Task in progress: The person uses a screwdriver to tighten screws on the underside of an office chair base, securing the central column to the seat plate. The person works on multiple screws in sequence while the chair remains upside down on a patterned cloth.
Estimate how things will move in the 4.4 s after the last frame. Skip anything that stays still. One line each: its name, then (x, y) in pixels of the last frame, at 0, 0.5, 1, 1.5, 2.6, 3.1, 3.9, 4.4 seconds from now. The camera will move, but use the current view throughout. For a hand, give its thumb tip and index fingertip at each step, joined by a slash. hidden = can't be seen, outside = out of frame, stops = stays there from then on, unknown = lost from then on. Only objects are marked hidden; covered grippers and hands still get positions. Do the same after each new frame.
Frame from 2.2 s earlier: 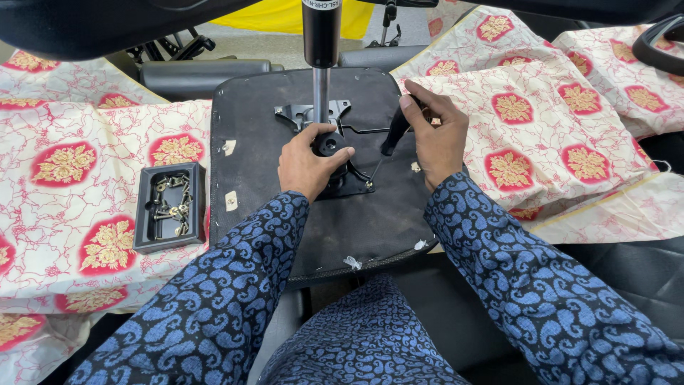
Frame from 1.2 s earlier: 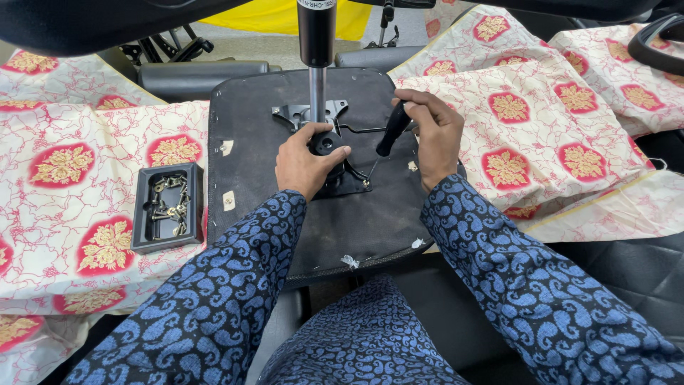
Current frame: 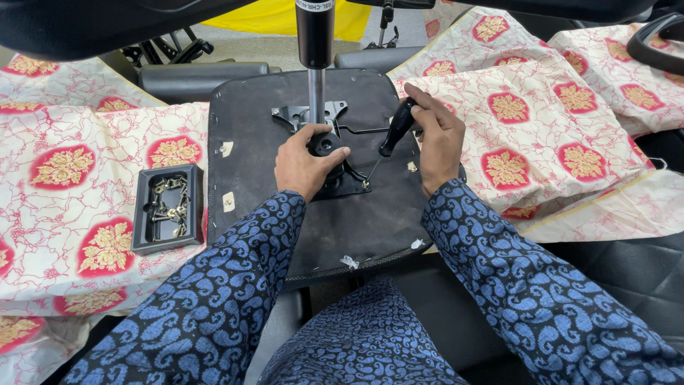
right hand: (412, 108)/(406, 87) (398, 105)/(402, 88) (393, 104)/(399, 97) (402, 100)/(396, 93) (406, 101)/(405, 85) (396, 103)/(401, 94) (400, 105)/(405, 83) (393, 104)/(398, 95)

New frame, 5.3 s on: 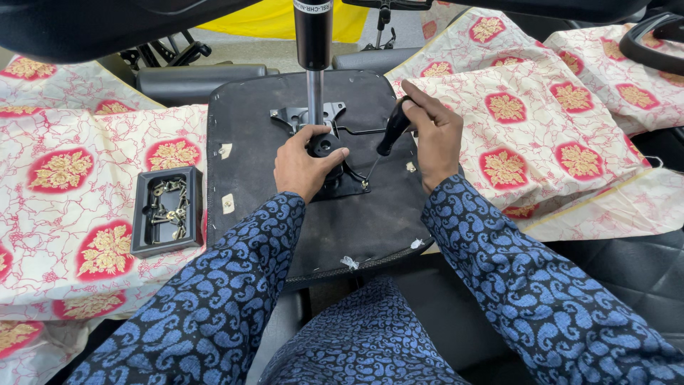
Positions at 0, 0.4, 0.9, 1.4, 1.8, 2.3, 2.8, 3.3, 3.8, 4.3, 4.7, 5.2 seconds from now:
right hand: (405, 105)/(404, 83) (397, 105)/(401, 90) (402, 103)/(401, 96) (408, 107)/(401, 86) (395, 106)/(401, 88) (394, 106)/(400, 92) (406, 110)/(397, 93) (403, 106)/(405, 83) (397, 108)/(401, 90) (407, 108)/(407, 95) (410, 112)/(417, 91) (404, 108)/(406, 94)

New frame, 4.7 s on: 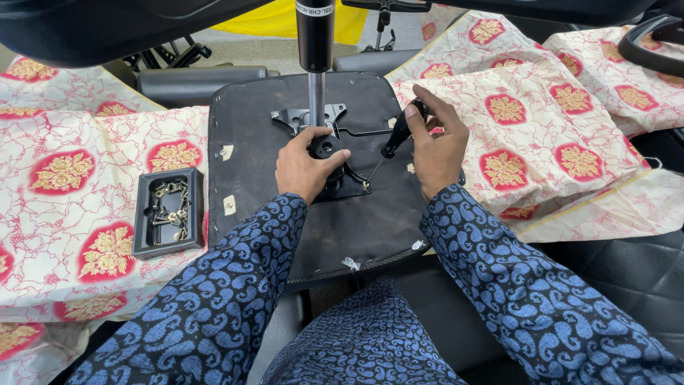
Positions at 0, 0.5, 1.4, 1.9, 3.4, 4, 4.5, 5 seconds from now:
large black-handled screwdriver: (392, 147) (389, 148) (404, 149) (445, 130) (447, 151) stops
small black-handled screwdriver: (453, 163) (453, 163) (453, 163) (453, 163) (436, 168) stops
left hand: (348, 155)/(329, 133) (349, 156)/(330, 134) (348, 157)/(329, 135) (346, 158)/(327, 135) (346, 159)/(327, 138) (349, 173)/(342, 167) (359, 238)/(350, 223) (356, 246)/(351, 224)
right hand: (409, 113)/(416, 91) (403, 109)/(406, 95) (430, 116)/(437, 102) (488, 156)/(477, 156) (453, 166)/(443, 171) (360, 191)/(369, 179) (359, 188)/(366, 184) (360, 190)/(365, 185)

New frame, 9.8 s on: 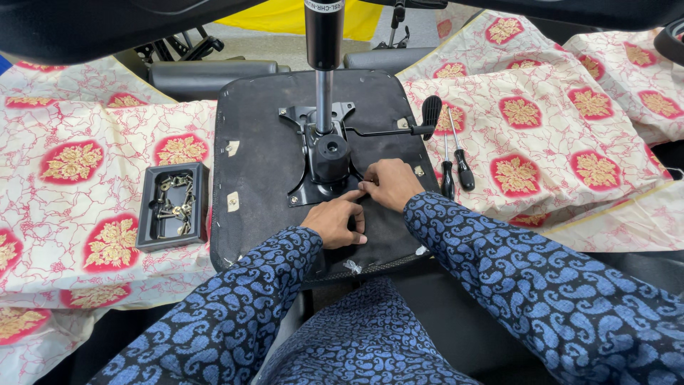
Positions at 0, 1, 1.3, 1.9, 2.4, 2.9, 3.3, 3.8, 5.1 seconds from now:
brass-coloured screw: (368, 187) (370, 187) (370, 188) (369, 188) (370, 187) (370, 188) (384, 177) (363, 194) (184, 207)
left hand: (362, 244)/(354, 233) (362, 245)/(354, 234) (363, 244)/(355, 233) (362, 245)/(355, 234) (362, 243)/(354, 234) (362, 244)/(356, 233) (371, 218)/(366, 191) (360, 196)/(356, 190) (192, 196)/(183, 195)
right hand: (364, 185)/(367, 180) (369, 187)/(368, 183) (373, 188)/(368, 187) (372, 186)/(368, 184) (371, 184)/(371, 182) (379, 186)/(370, 183) (394, 171)/(388, 177) (371, 182)/(366, 191) (387, 182)/(378, 196)

